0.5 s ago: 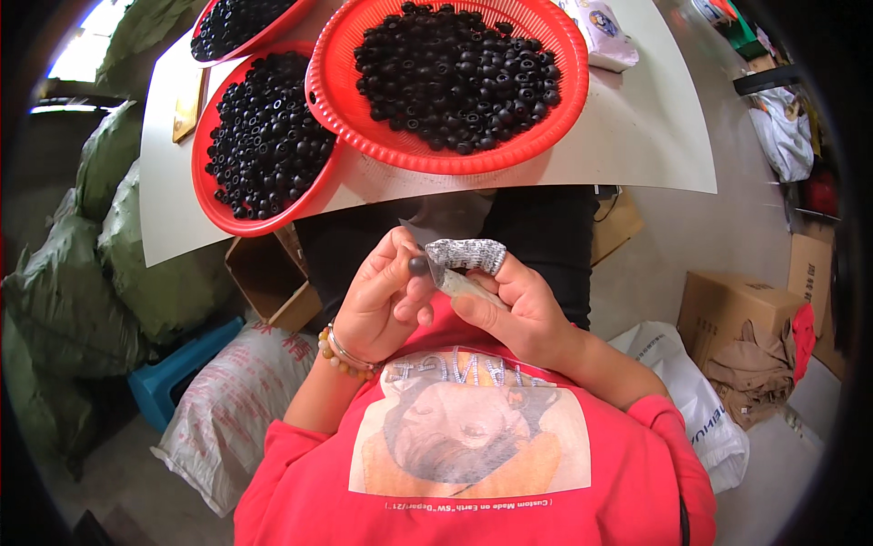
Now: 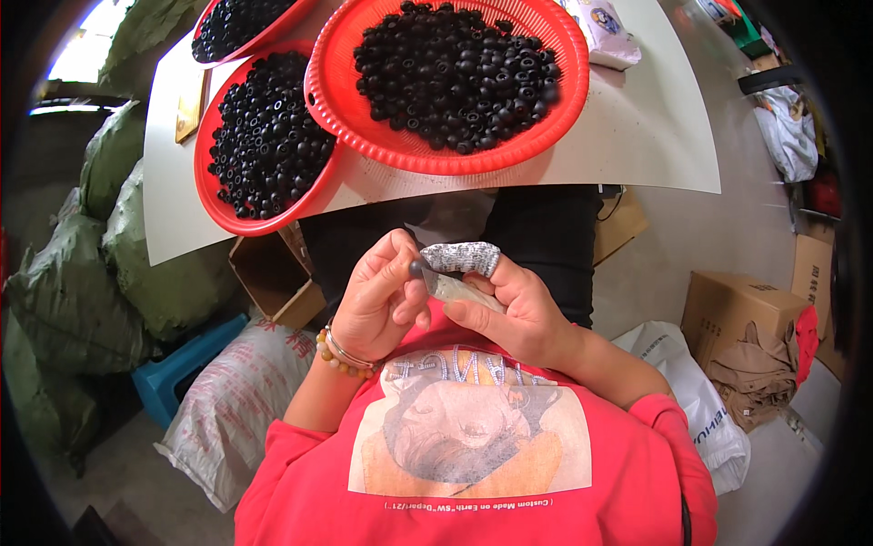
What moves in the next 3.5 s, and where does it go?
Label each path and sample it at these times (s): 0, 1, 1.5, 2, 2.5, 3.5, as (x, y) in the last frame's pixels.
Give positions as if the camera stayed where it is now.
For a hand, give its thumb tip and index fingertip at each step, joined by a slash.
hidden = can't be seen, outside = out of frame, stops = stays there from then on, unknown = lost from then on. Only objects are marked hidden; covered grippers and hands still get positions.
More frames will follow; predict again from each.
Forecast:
small black bead: (416, 269) (442, 274) (425, 261) (422, 259) (425, 260) hidden
small trimming knife with pale wrapped handle: (449, 287) (454, 252) (454, 276) (447, 279) (457, 259) (450, 254)
left hand: (404, 248)/(409, 261) (436, 272)/(434, 262) (418, 265)/(414, 253) (415, 264)/(409, 253) (418, 265)/(411, 255) (265, 148)/(259, 133)
right hand: (458, 304)/(438, 264) (460, 267)/(449, 256) (474, 287)/(450, 258) (464, 296)/(442, 258) (469, 268)/(445, 251) (445, 265)/(438, 241)

